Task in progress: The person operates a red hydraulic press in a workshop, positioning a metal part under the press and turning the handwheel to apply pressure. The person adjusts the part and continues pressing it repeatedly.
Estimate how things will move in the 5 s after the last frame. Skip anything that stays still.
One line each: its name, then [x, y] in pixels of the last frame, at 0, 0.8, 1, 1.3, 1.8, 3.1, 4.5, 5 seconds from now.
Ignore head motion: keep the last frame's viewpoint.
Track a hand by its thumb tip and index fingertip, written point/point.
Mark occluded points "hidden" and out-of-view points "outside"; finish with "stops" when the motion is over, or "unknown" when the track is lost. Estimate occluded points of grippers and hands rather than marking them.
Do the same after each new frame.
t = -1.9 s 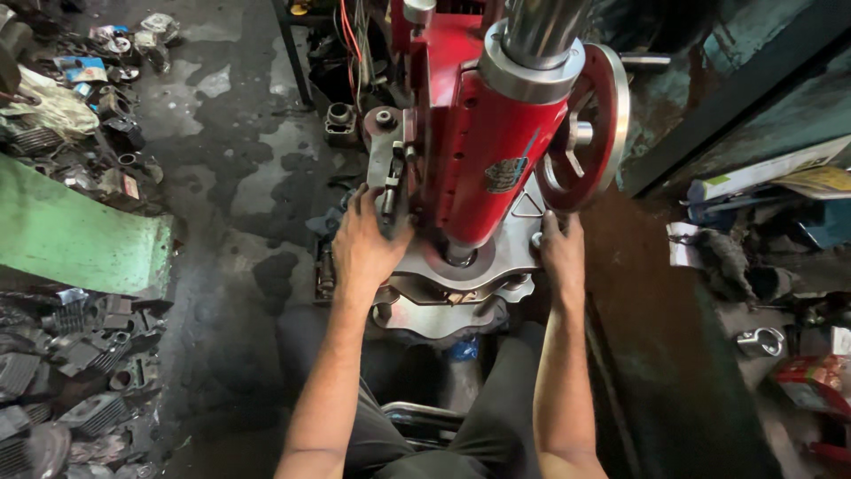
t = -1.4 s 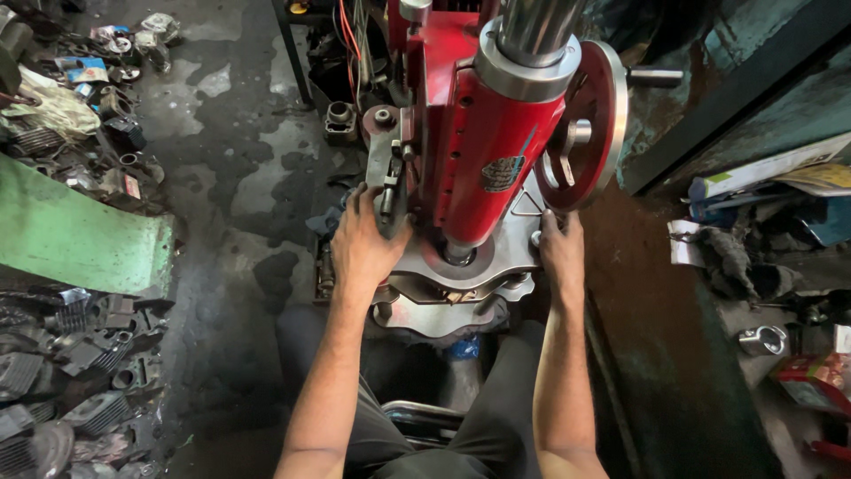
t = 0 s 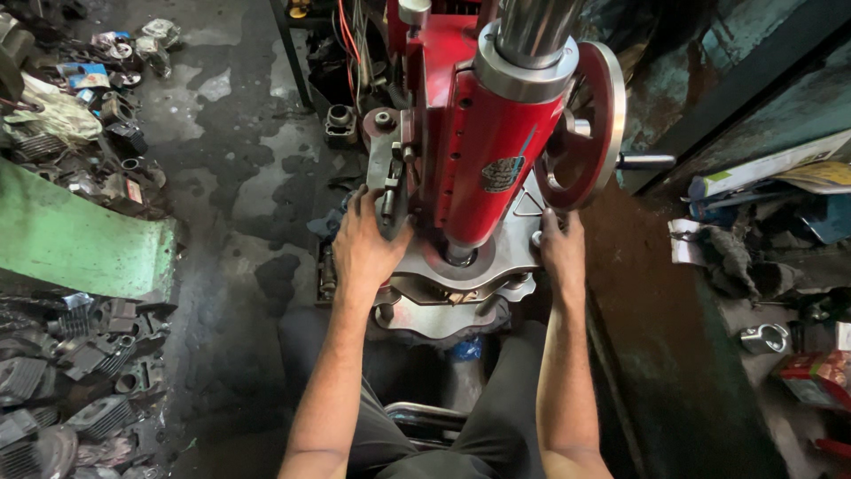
left hand: [409, 221]/[374, 187] [406, 219]/[372, 187] [406, 220]/[370, 185] [407, 220]/[372, 187] [406, 222]/[368, 185] [408, 218]/[372, 185] [409, 212]/[356, 175] [410, 215]/[359, 176]
right hand: [548, 210]/[552, 202] [548, 201]/[550, 196] [553, 203]/[552, 198] [567, 204]/[556, 198] [578, 208]/[555, 210] [571, 205]/[559, 197] [575, 151]/[566, 126] [576, 165]/[570, 141]

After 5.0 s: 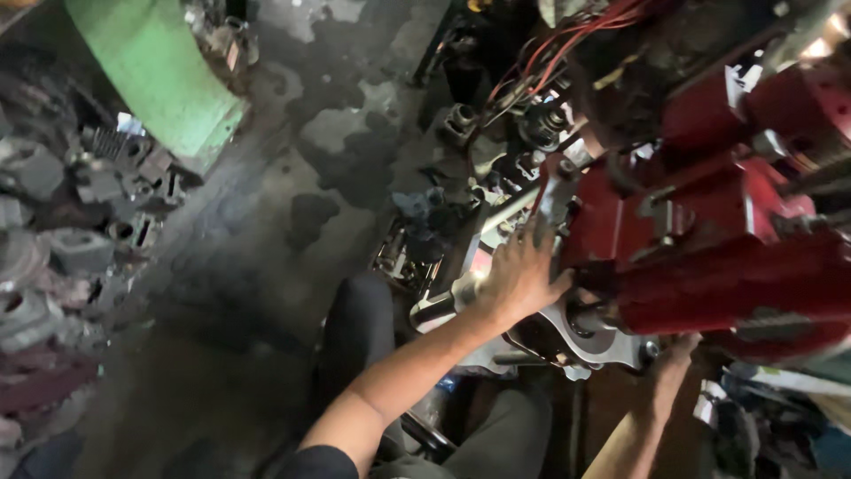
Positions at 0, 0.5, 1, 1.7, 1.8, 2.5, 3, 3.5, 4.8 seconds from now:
left hand: [569, 279]/[543, 220] [563, 279]/[548, 224] [558, 279]/[549, 235] [563, 281]/[562, 244] stops
right hand: [706, 315]/[697, 287] [677, 337]/[654, 321] [647, 336]/[635, 334] [644, 334]/[633, 342] [646, 334]/[632, 342] [652, 335]/[646, 332] [645, 339]/[648, 325] [649, 337]/[651, 321] [652, 336]/[649, 329]

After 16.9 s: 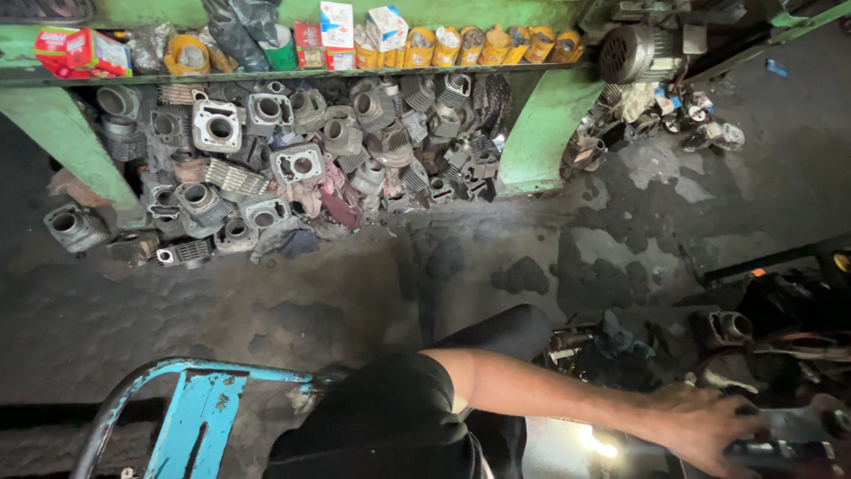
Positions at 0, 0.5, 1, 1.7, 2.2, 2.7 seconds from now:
left hand: outside/[776, 424] [730, 474]/[744, 427] [686, 449]/[711, 413] [674, 437]/[697, 399] [675, 441]/[698, 401] [670, 433]/[693, 398]

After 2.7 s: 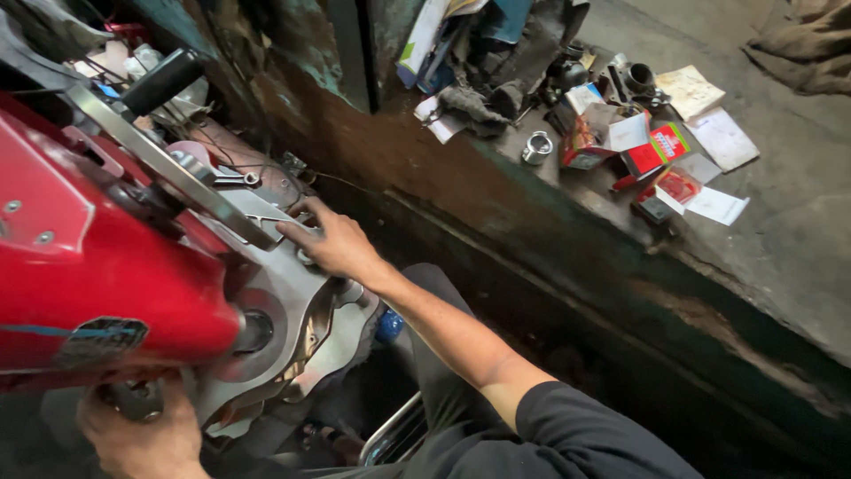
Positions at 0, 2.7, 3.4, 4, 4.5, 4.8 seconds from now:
left hand: [173, 375]/[109, 387] [159, 333]/[61, 344] [162, 345]/[78, 357] [167, 346]/[96, 354] stops

